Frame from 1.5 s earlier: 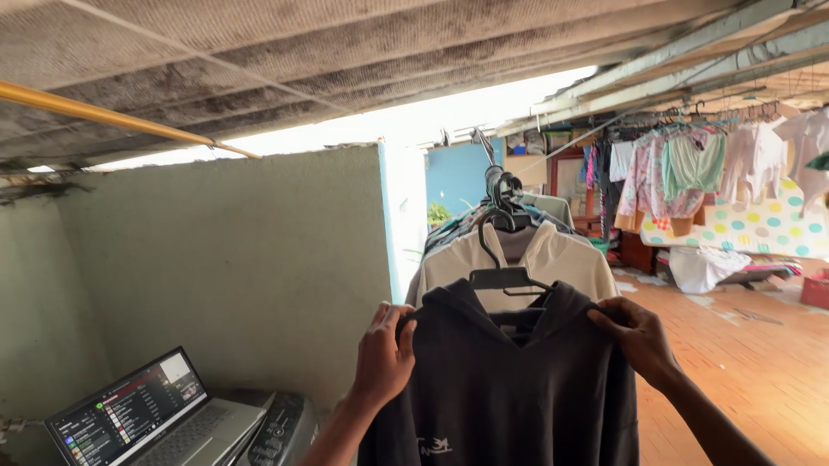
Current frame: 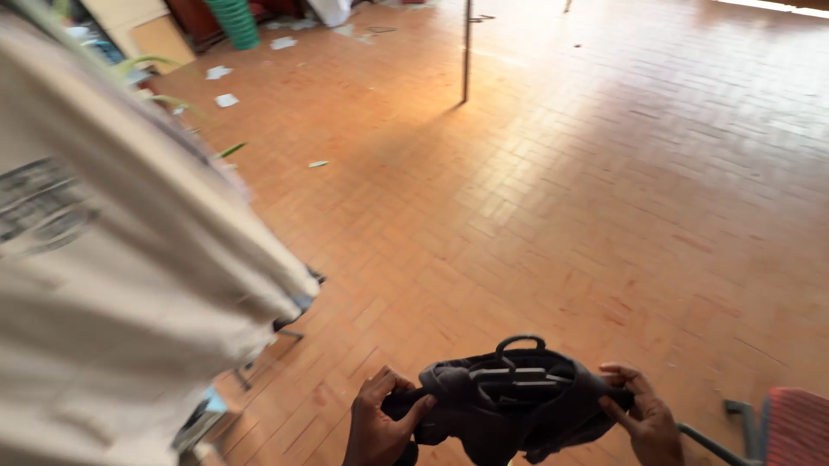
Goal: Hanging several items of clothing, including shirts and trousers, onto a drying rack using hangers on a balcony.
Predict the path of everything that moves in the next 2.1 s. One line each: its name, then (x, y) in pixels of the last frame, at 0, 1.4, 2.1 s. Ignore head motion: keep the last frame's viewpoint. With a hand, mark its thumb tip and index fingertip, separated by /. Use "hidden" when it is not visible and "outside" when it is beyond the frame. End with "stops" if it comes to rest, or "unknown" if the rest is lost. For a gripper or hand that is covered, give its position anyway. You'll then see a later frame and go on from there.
dark gray hoodie on a black hanger: (508, 406) (658, 167) (699, 75)
left hand: (429, 400)/(408, 397) (607, 137)/(602, 132) (651, 62)/(648, 59)
right hand: (600, 399)/(602, 369) (702, 210)/(722, 199) (744, 96)/(759, 88)

